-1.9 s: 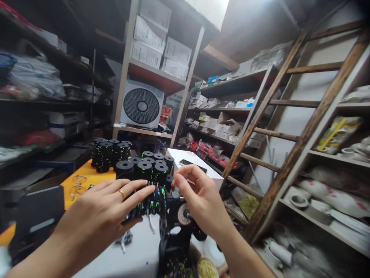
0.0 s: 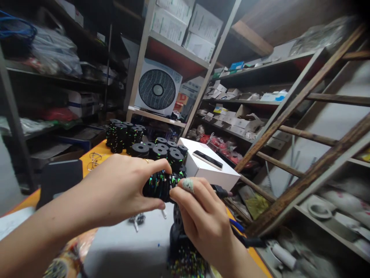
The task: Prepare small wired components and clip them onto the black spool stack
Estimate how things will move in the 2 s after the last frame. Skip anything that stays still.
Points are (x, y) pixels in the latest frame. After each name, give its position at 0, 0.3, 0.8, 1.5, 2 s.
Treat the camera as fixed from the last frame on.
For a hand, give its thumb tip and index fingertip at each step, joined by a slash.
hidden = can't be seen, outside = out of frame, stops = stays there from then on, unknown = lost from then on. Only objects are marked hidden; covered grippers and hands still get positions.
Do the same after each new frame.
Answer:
left hand: (159, 198)/(165, 179) (160, 197)/(164, 177) (157, 197)/(168, 172) (149, 200)/(158, 175) (151, 201)/(157, 179)
right hand: (183, 195)/(168, 195) (178, 199)/(166, 194) (153, 273)/(162, 273) (172, 185)/(162, 190) (166, 180)/(156, 186)

